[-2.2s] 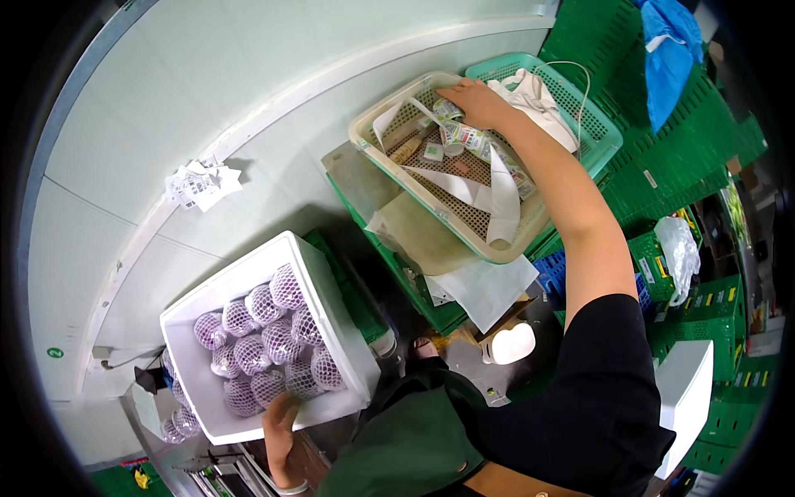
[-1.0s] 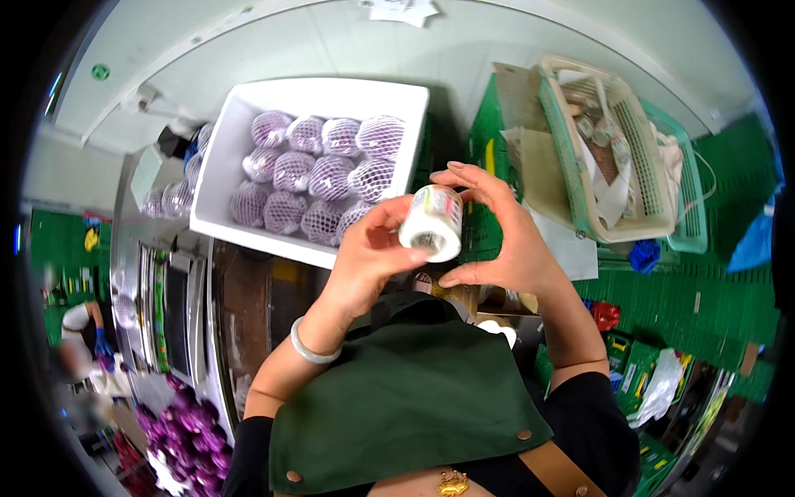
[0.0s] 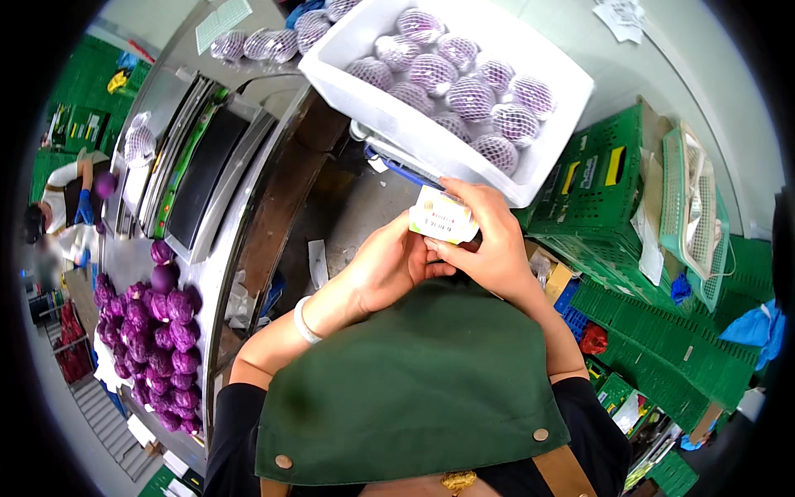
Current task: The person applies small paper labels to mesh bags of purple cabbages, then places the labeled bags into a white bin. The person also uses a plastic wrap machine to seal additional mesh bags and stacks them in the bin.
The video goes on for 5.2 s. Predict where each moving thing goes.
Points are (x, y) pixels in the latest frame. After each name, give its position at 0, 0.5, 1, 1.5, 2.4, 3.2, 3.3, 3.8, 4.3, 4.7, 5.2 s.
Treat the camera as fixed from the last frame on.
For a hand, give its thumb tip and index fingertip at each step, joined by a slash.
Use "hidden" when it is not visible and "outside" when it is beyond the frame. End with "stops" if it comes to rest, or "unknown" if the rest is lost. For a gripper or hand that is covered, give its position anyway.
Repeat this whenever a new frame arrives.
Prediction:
roll of paper labels: (442, 217) (381, 233) (371, 248) (378, 258) (377, 260) (376, 258) (362, 255) (322, 211) (296, 210) (312, 197) (326, 95)
left hand: (419, 206)/(457, 211) (319, 237)/(348, 238) (327, 250)/(350, 252) (337, 261)/(360, 254) (340, 265)/(359, 265) (350, 280)/(327, 244) (344, 279)/(318, 247) (308, 242)/(293, 228) (245, 232)/(250, 228) (262, 198)/(277, 184) (306, 67)/(330, 59)
right hand: (440, 244)/(449, 185) (336, 264)/(335, 223) (344, 259)/(329, 233) (359, 262)/(341, 245) (355, 262)/(349, 248) (381, 177)/(376, 175) (375, 173)/(369, 171) (269, 238)/(247, 235) (272, 207)/(207, 188) (292, 195)/(286, 150) (407, 36)/(405, 25)

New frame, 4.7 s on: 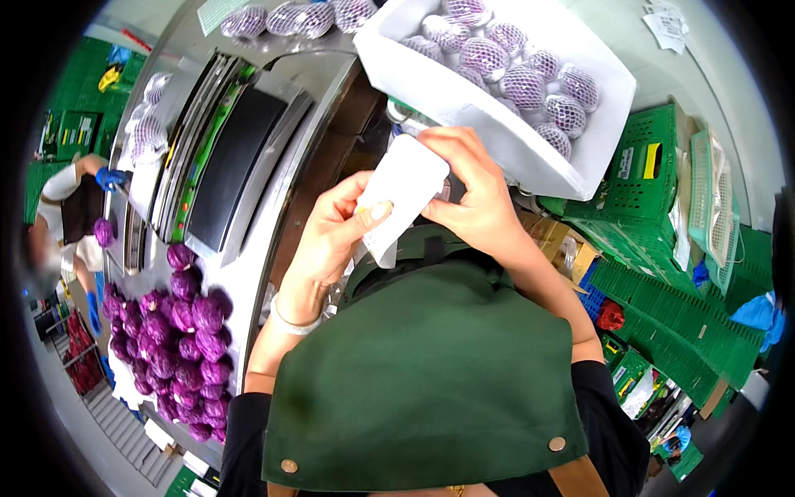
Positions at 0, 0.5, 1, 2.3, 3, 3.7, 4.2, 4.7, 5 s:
roll of paper labels: (397, 193) (456, 44) (477, 10) (422, 2) (421, 13) (417, 6) (414, 3) (404, 39) (379, 19)
small paper label: hidden (510, 37) (488, 21) outside stops
small paper label: hidden hidden hidden hidden hidden hidden hidden (445, 7) (420, 36)
left hand: (385, 203)/(394, 185) (451, 53)/(455, 46) (469, 18)/(479, 13) (420, 5)/(423, 7) (416, 15)/(419, 13) (408, 2)/(407, 5) outside (396, 39)/(396, 43) (375, 17)/(378, 21)
right hand: (420, 199)/(422, 148) (519, 35)/(511, 22) (486, 10)/(485, 2) outside (432, 6)/(434, 3) (454, 12)/(461, 11) (424, 1)/(424, 1) outside/(457, 0) (427, 32)/(433, 24)

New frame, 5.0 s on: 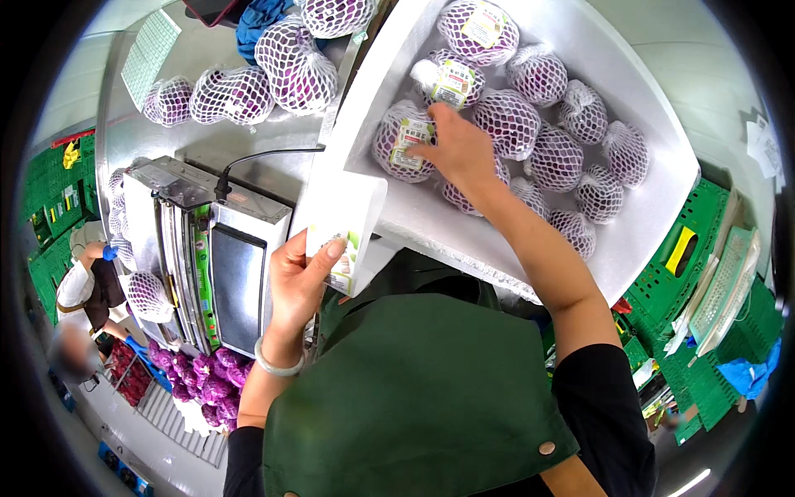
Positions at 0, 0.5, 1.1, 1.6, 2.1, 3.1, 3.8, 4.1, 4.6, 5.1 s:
roll of paper labels: (344, 236) (408, 234) (457, 223) (478, 226) (487, 221) (465, 214) (454, 223) (467, 242) (469, 299) (301, 465)
small paper label: hidden hidden hidden hidden hidden hidden hidden hidden (471, 284) (487, 193)
left hand: (337, 244)/(343, 230) (403, 241)/(392, 232) (452, 208)/(449, 213) (473, 199)/(467, 204) (476, 204)/(472, 205) (466, 179)/(469, 174) (445, 203)/(462, 190) (444, 217)/(466, 200) (443, 282)/(442, 278) outside
right hand: (421, 143)/(430, 120) (420, 247)/(424, 214) (495, 214)/(506, 184) (512, 214)/(513, 201) (524, 204)/(522, 187) (495, 195)/(489, 173) (526, 145)/(537, 118) (490, 248)/(490, 224) (516, 282)/(520, 264) (501, 200)/(509, 181)

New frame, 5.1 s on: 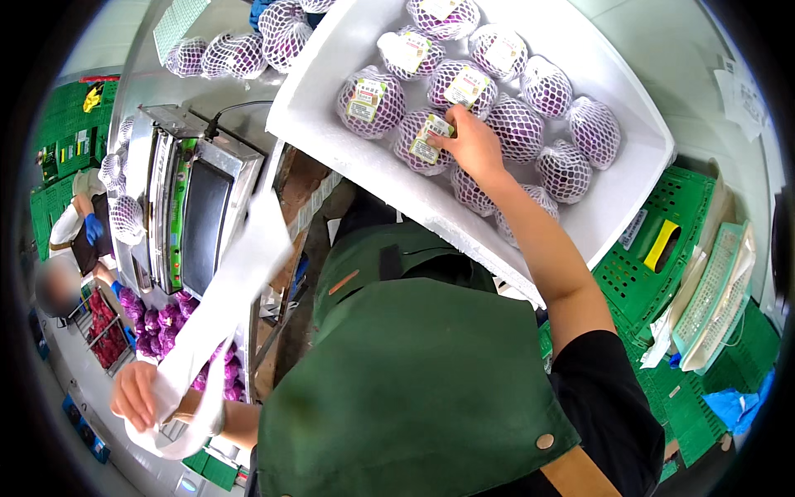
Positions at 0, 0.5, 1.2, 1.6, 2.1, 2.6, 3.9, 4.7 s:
roll of paper labels: (186, 360) (389, 215) (435, 177) (439, 173) (439, 165) (431, 183) (431, 178) (423, 175)
small paper label: (430, 138) (437, 123) stops
left hand: (126, 403)/(135, 409) (380, 202)/(392, 181) (426, 158)/(434, 146) (422, 142)/(399, 152) (427, 143)/(447, 131) (418, 141)/(386, 150) (418, 163)/(441, 152) (418, 170)/(433, 149)
right hand: (436, 137)/(446, 121) (407, 218)/(408, 193) (459, 169)/(460, 156) (565, 79)/(577, 72) (509, 108)/(509, 95) (529, 119)/(543, 112) (446, 185)/(449, 176) (473, 165)/(478, 153)

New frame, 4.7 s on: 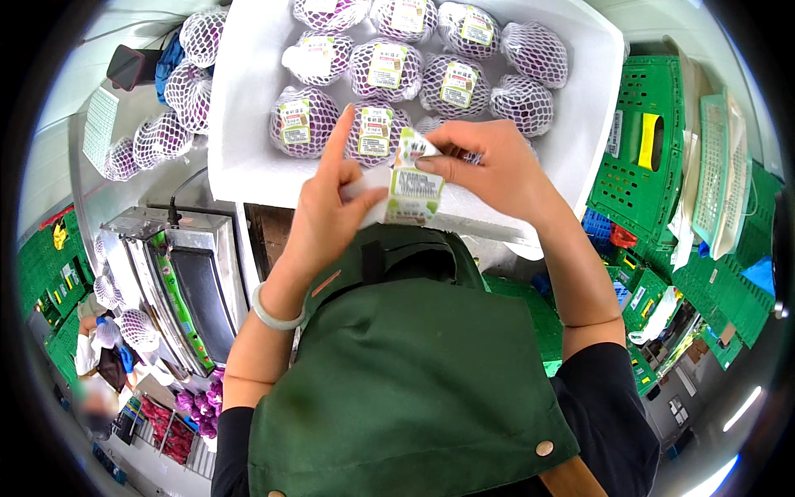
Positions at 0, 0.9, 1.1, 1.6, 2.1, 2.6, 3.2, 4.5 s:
roll of paper labels: (379, 199) (359, 185) (371, 186) (380, 183) (400, 177) (404, 169) (401, 164) (311, 313)
small paper label: (415, 180) (444, 147) stops
small paper label: hidden hidden hidden (555, 119) (500, 169) (510, 163) stops
small paper label: hidden hidden hidden hidden hidden (568, 70) (528, 99) (528, 99)
left hand: (373, 193)/(379, 165) (341, 168)/(332, 169) (361, 159)/(362, 151) (349, 146)/(333, 164) (386, 145)/(393, 137) (378, 135)/(352, 146) (391, 128)/(399, 118) (299, 307)/(298, 299)
right hand: (425, 169)/(426, 152) (444, 151)/(449, 132) (402, 173)/(401, 153) (549, 129)/(556, 117) (488, 169)/(488, 147) (561, 78)/(568, 64) (461, 133)/(457, 110) (319, 308)/(313, 298)

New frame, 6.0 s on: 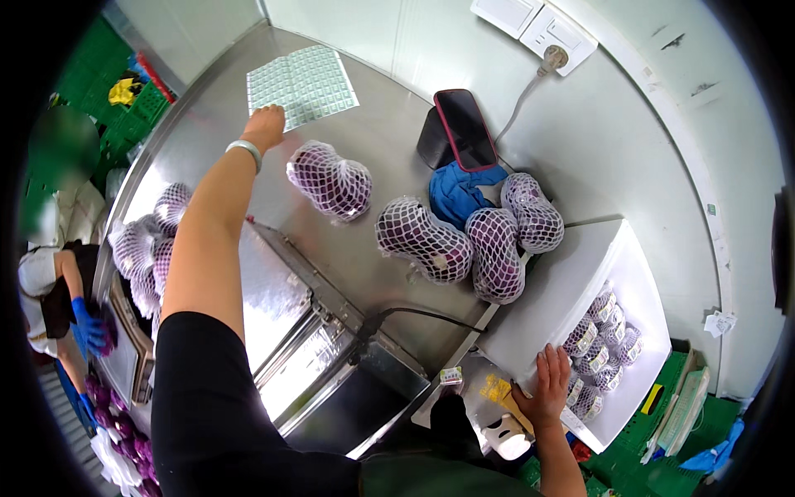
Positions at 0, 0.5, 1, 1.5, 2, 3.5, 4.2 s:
green sticker sheet: (301, 87) (312, 78) (377, 58) (680, 343) (641, 455) (639, 465) (635, 461)
left hand: (278, 131)/(277, 118) (290, 113)/(293, 98) (360, 174)/(367, 119) (637, 425)/(661, 414) (671, 455)/(686, 442) (641, 457)/(665, 437) (621, 454)/(642, 428)
right hand: (518, 385)/(540, 356) (520, 374)/(541, 344) (543, 382)/(571, 350) (681, 413)/(677, 400) (666, 470)/(665, 461) (651, 458)/(656, 454) (636, 450)/(641, 444)

